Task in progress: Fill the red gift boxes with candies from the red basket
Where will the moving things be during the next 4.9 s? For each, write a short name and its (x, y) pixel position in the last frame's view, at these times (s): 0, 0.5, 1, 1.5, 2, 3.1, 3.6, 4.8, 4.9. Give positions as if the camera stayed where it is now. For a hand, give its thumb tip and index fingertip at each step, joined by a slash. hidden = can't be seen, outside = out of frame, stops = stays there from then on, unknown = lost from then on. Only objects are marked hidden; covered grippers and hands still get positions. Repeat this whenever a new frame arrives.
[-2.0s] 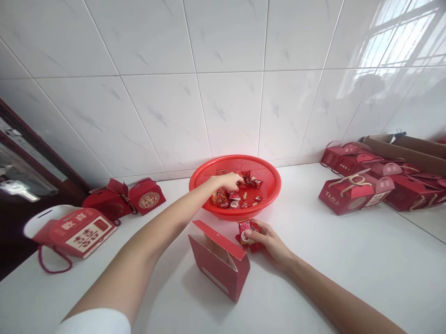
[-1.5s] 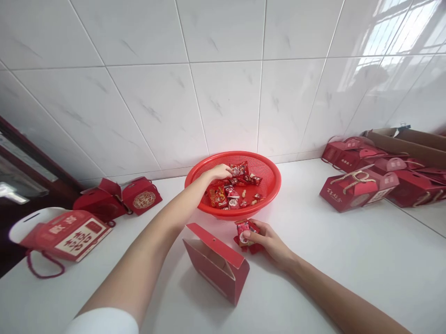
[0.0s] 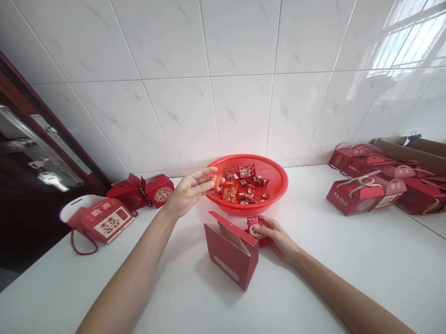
red gift box with window: (231, 250) (231, 250) (231, 250) (231, 250) (231, 250) (231, 243) (230, 237) stops
orange wrapped candy: (217, 182) (212, 202) (216, 227) (219, 222) (220, 218) (218, 210) (220, 207) hidden hidden
bunch of red candy packets: (256, 230) (255, 227) (256, 229) (257, 227) (256, 227) (240, 209) (237, 196) stops
left hand: (216, 183)/(218, 172) (212, 214)/(222, 201) (220, 237)/(231, 234) (219, 227)/(233, 229) (221, 225)/(235, 224) (225, 215)/(235, 210) (227, 212)/(231, 212) (226, 220)/(232, 227) (227, 218)/(233, 223)
right hand: (252, 224)/(250, 226) (251, 225)/(247, 223) (251, 226)/(246, 223) (251, 227)/(246, 224) (252, 227)/(246, 224) (243, 223)/(235, 221) (235, 200)/(252, 204) (233, 202)/(244, 209) (232, 203)/(242, 210)

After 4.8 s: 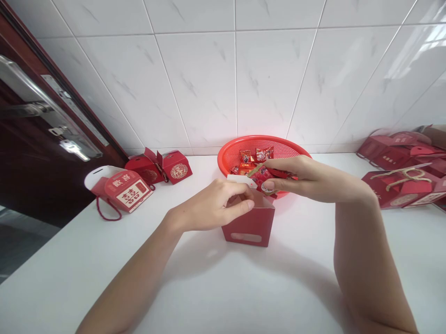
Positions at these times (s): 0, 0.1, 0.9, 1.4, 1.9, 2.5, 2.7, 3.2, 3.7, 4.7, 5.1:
bunch of red candy packets: (267, 177) (266, 178) (258, 179) (268, 184) (270, 181) (266, 181) (265, 182) (268, 191) (268, 189) (275, 185) (271, 182)
left hand: (253, 201)/(258, 209) (256, 199)/(259, 205) (253, 179)/(251, 196) (254, 207)/(243, 214) (254, 205)/(258, 210) (260, 195)/(265, 200) (257, 195)/(256, 205) (237, 201)/(221, 202) (237, 198)/(249, 200) (252, 200)/(271, 210) (257, 203)/(267, 195)
right hand: (264, 183)/(275, 191) (263, 184)/(273, 192) (246, 189)/(259, 192) (254, 195)/(260, 195) (254, 193)/(255, 190) (244, 187)/(247, 187) (247, 188)/(246, 187) (266, 202)/(256, 196) (267, 201)/(257, 197) (259, 196)/(257, 195) (265, 177)/(261, 179)

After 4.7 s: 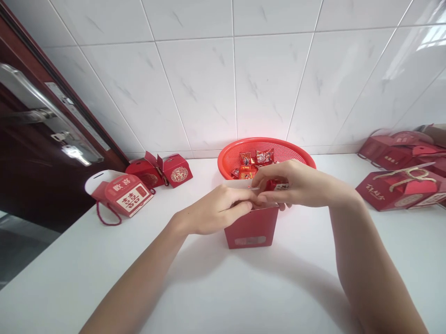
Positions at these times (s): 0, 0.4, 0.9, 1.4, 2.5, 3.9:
red gift box with window: (251, 223) (253, 222) (253, 221) (250, 222) (245, 215) (242, 211)
bunch of red candy packets: (276, 186) (272, 184) (259, 186) (252, 190) hidden hidden
left hand: (252, 203)/(272, 213) (258, 205)/(268, 197) (248, 197)/(256, 192) (239, 195)/(244, 188) (224, 190)/(234, 190) (225, 178)/(223, 188)
right hand: (260, 198)/(257, 197) (266, 179)/(261, 181) (259, 186)/(254, 189) (253, 193)/(243, 192) (249, 192)/(246, 196) (251, 186)/(251, 185)

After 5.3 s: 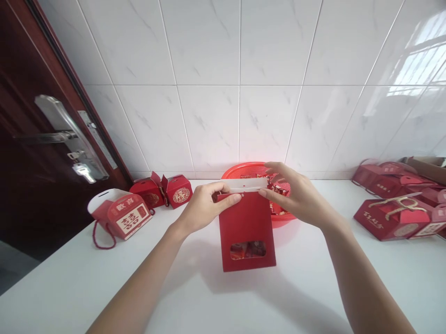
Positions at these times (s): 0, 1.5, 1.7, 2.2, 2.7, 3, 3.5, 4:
red gift box with window: (246, 228) (246, 219) (247, 219) (245, 218) (244, 219) (245, 223) (251, 233) (250, 236)
right hand: (260, 189)/(261, 171) (260, 189)/(264, 196) (260, 190)/(268, 198) (260, 190)/(273, 198) (260, 191)/(266, 197) (261, 194)/(261, 198) (263, 212)/(258, 212) (265, 223)/(268, 222)

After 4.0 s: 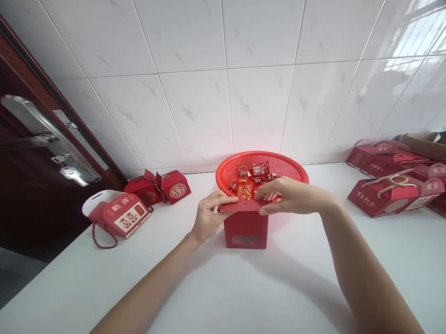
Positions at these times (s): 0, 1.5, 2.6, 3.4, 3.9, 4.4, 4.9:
left hand: (239, 208)/(239, 199) (238, 207)/(247, 197) (240, 205)/(246, 193) (246, 206)/(256, 195) (243, 203)/(247, 180) unknown
right hand: (260, 211)/(262, 210) (250, 194)/(244, 202) (249, 189)/(248, 201) (246, 182)/(241, 194) (247, 181)/(243, 195) (250, 185)/(241, 195) (254, 187)/(246, 197)

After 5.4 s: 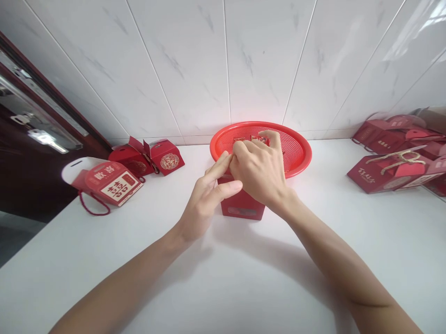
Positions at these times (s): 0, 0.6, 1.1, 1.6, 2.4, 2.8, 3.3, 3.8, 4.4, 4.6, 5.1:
red gift box with window: (242, 197) (242, 197) (244, 196) (242, 195) (243, 195) (244, 195) (242, 194) (243, 194) (243, 195) (243, 201) (242, 208)
left hand: (242, 178)/(254, 156) (237, 174)/(246, 152) (238, 173)/(246, 162) (235, 168)/(252, 162) (227, 167)/(236, 160) (231, 185)/(237, 164) (230, 178)/(231, 164) (230, 174)/(232, 165) (235, 178)/(239, 175) (235, 175)/(238, 174) (235, 172)/(235, 174)
right hand: (245, 154)/(237, 165) (242, 153)/(235, 166) (248, 158)/(242, 170) (241, 157)/(231, 167) (251, 160)/(242, 170) (258, 162)/(247, 173) (258, 183)/(257, 181) (262, 182)/(261, 182) (258, 186)/(262, 184) (259, 177)/(265, 181) (259, 175)/(260, 180)

